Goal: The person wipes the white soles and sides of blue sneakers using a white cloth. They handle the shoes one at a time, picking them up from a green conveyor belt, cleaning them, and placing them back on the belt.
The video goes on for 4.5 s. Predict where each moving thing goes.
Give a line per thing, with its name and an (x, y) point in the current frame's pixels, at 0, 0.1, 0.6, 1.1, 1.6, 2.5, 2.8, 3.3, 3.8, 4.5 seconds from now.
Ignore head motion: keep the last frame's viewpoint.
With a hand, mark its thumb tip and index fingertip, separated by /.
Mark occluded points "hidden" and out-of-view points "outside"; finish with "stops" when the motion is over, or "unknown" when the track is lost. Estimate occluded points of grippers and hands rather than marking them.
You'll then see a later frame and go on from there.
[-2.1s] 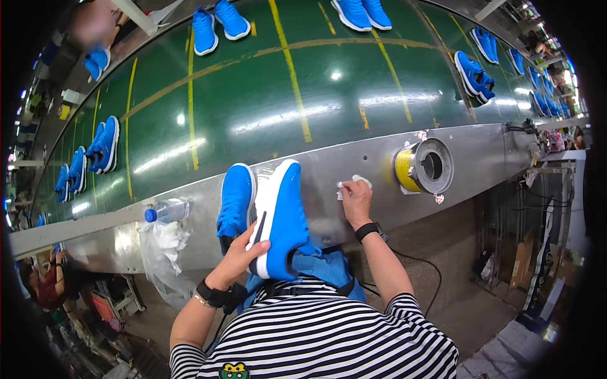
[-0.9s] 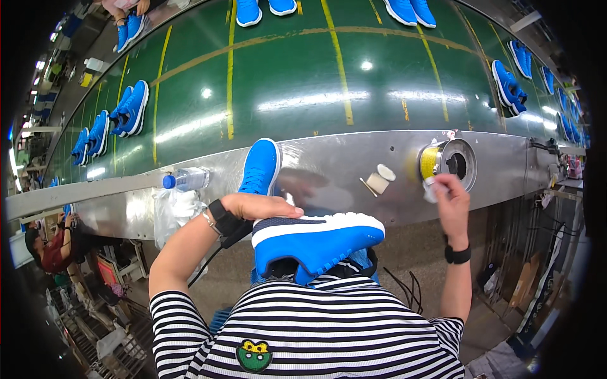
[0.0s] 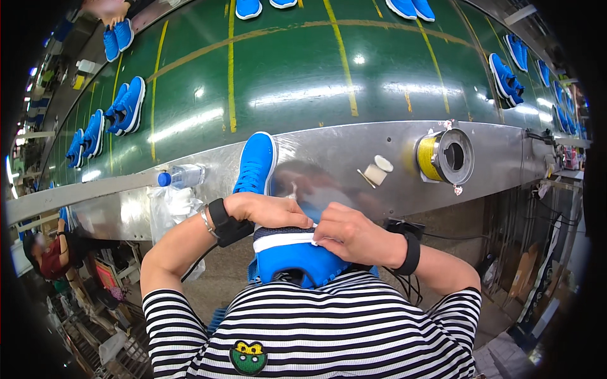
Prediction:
blue sneaker with white sole: (303, 258) (302, 258) (298, 261) (304, 261) (303, 262) (298, 261) (307, 255) (312, 262) (315, 263) (305, 179)
small white cloth: (315, 237) (327, 237) (312, 242) (326, 247) (337, 247) (321, 251) (376, 212) (354, 234) (352, 232) (361, 170)
left hand: (313, 224)/(301, 234) (310, 225)/(299, 234) (304, 230)/(295, 239) (308, 229)/(300, 240) (308, 232)/(300, 242) (304, 232)/(296, 242) (294, 231)/(295, 239) (302, 239)/(306, 241) (307, 241)/(309, 242) (278, 197)/(299, 195)
right hand: (326, 242)/(326, 239) (330, 241)/(330, 239) (322, 245)/(321, 243) (328, 245)/(327, 241) (330, 243)/(332, 240) (318, 245)/(320, 242) (370, 213)/(370, 212) (351, 234)/(355, 229) (352, 233)/(356, 228) (367, 169)/(365, 163)

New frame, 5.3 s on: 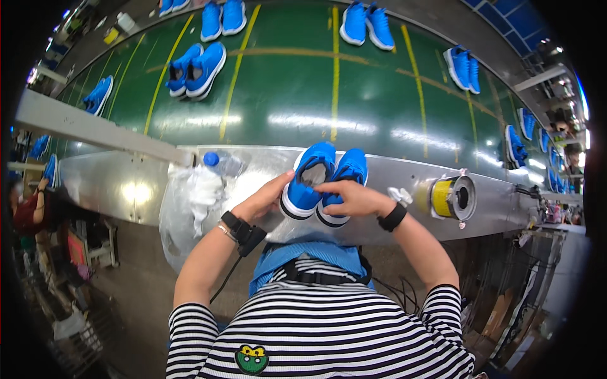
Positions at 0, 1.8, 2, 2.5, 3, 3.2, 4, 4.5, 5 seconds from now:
blue sneaker with white sole: (346, 182) (435, 113) stops
blue sneaker with white sole: (309, 180) (406, 103) stops
blue sneaker with white sole: (206, 70) (247, 77) (298, 123) (321, 186) (328, 192) (328, 195) (328, 202) (311, 202) (304, 210)
blue sneaker with white sole: (184, 70) (217, 86) (259, 109) (275, 174) (274, 191) (280, 196) (272, 196) (272, 186) (272, 186)
small white cloth: (399, 196) (399, 196) (399, 196) (399, 196) (399, 196) (399, 196) (399, 196) (399, 196) (387, 188)
left hand: (293, 174)/(300, 180) (234, 100)/(221, 96) (274, 170)/(264, 155) (287, 229)/(284, 210) (267, 214)/(270, 201) (271, 217)/(275, 204) (259, 210)/(261, 199) (298, 197)/(295, 186) (300, 205)/(293, 203)
right hand: (325, 210)/(315, 196) (436, 69)/(438, 64) (554, 201)/(561, 188) (340, 223)/(351, 203) (334, 212)/(333, 198) (335, 217)/(333, 205) (337, 220)/(333, 212) (314, 229)/(311, 216) (386, 194)/(386, 190)

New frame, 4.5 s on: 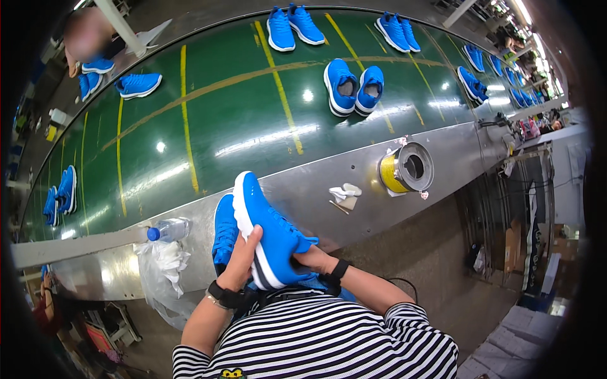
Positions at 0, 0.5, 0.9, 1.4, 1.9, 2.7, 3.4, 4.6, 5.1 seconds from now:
blue sneaker with white sole: (270, 232) (270, 238) (277, 235) (281, 230) (296, 234) (293, 233) (295, 232) (283, 235) (269, 265)
small white cloth: (340, 193) (340, 192) (417, 168) (415, 166) (287, 178) (292, 191) (293, 184) (314, 189) (323, 213)
left hand: (256, 232)/(253, 219) (265, 234)/(261, 232) (267, 227)/(262, 228) (276, 227)/(268, 227) (289, 226)/(273, 216) (293, 231)/(271, 216) (294, 233)/(273, 215) (276, 233)/(275, 231) (267, 253)/(271, 256)
right hand: (287, 253)/(281, 241) (347, 191)/(347, 187) (416, 171)/(417, 168) (416, 168)/(415, 167) (284, 184)/(287, 182) (290, 195)/(292, 195) (290, 190)/(291, 190) (312, 200)/(311, 199) (317, 220)/(313, 216)

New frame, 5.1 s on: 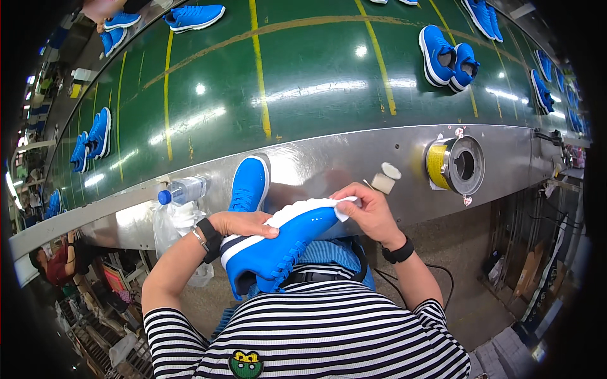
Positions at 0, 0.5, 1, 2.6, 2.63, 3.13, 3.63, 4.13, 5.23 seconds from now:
blue sneaker with white sole: (280, 244) (274, 270) (275, 273) (276, 273) (276, 270) (309, 189) (292, 182) stops
blue sneaker with white sole: (249, 187) (249, 187) (249, 187) (249, 187) (249, 187) (249, 187) (249, 187) (249, 210) (253, 223)
small white cloth: (345, 208) (334, 239) (334, 241) (355, 238) (358, 236) (303, 222) (322, 209) (295, 187) (244, 224)
left hand: (278, 233)/(286, 230) (282, 261)/(283, 257) (282, 265)/(284, 260) (283, 258)/(287, 256) (282, 251)/(287, 252) (302, 171)/(299, 161) (272, 212)/(273, 189) (238, 229)/(239, 211) (245, 237)/(252, 232)
right hand: (340, 206)/(337, 200) (325, 245)/(325, 242) (326, 248)/(326, 245) (340, 244)/(341, 239) (349, 240)/(350, 236) (305, 222)/(301, 218) (318, 209)/(318, 206) (291, 185)/(289, 181) (245, 226)/(242, 224)

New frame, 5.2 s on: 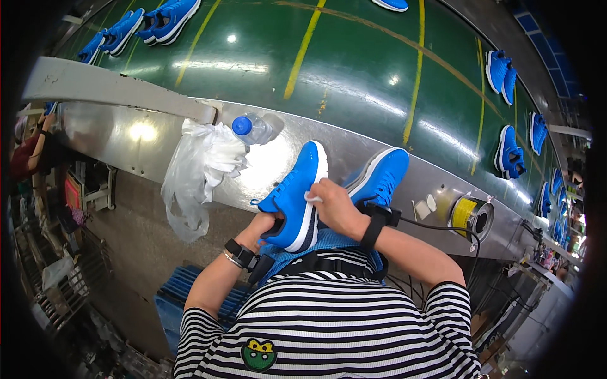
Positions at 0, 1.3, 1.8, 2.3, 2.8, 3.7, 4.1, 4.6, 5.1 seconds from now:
blue sneaker with white sole: (297, 197) (315, 152) (310, 154) (301, 141) (304, 132) (300, 136) (298, 140) (292, 142) (287, 149)
small white cloth: (312, 197) (353, 198) (348, 204) (337, 218) (350, 183) (349, 189) (367, 196) (368, 190) (357, 192)
left hand: (283, 208)/(291, 205) (309, 174)/(315, 170) (308, 179)/(313, 174) (298, 163)/(303, 156) (300, 155)/(309, 151) (299, 158)/(306, 153) (296, 164)/(300, 157) (290, 163)/(293, 159) (289, 168)/(278, 152)
right hand: (312, 200)/(310, 197) (344, 192)/(352, 188) (338, 199)/(345, 197) (333, 216)/(336, 212) (343, 180)/(344, 176) (343, 187)/(346, 181) (360, 194)/(360, 186) (375, 188)/(369, 180) (377, 186)/(358, 180)

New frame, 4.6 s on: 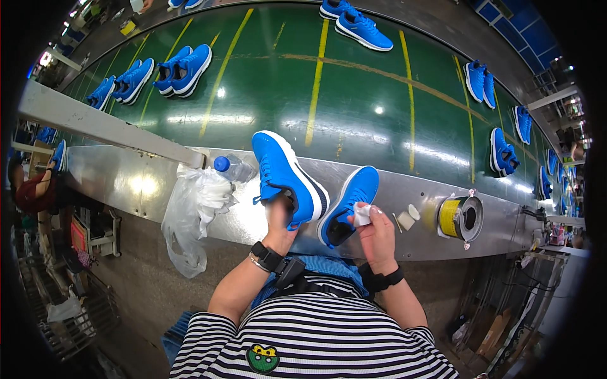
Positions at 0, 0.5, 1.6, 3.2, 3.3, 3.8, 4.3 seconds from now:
blue sneaker with white sole: (286, 179) (283, 186) (272, 170) (268, 182) stops
small white cloth: (362, 214) (352, 218) (268, 185) (284, 243) (287, 235) (289, 225) (288, 226)
clear plastic bottle with blue cap: (234, 168) (234, 168) (222, 161) (214, 170) stops
left hand: (287, 199)/(289, 195) (286, 204)/(275, 190) (227, 176)/(239, 153) (276, 217)/(266, 215) (277, 216)/(265, 217) (280, 216)/(269, 215) (280, 216)/(269, 214)
right hand: (369, 211)/(362, 204) (371, 209)/(352, 207) (267, 181)/(265, 178) (284, 242)/(285, 238) (285, 233)/(286, 231) (284, 221)/(286, 221) (282, 222)/(284, 223)

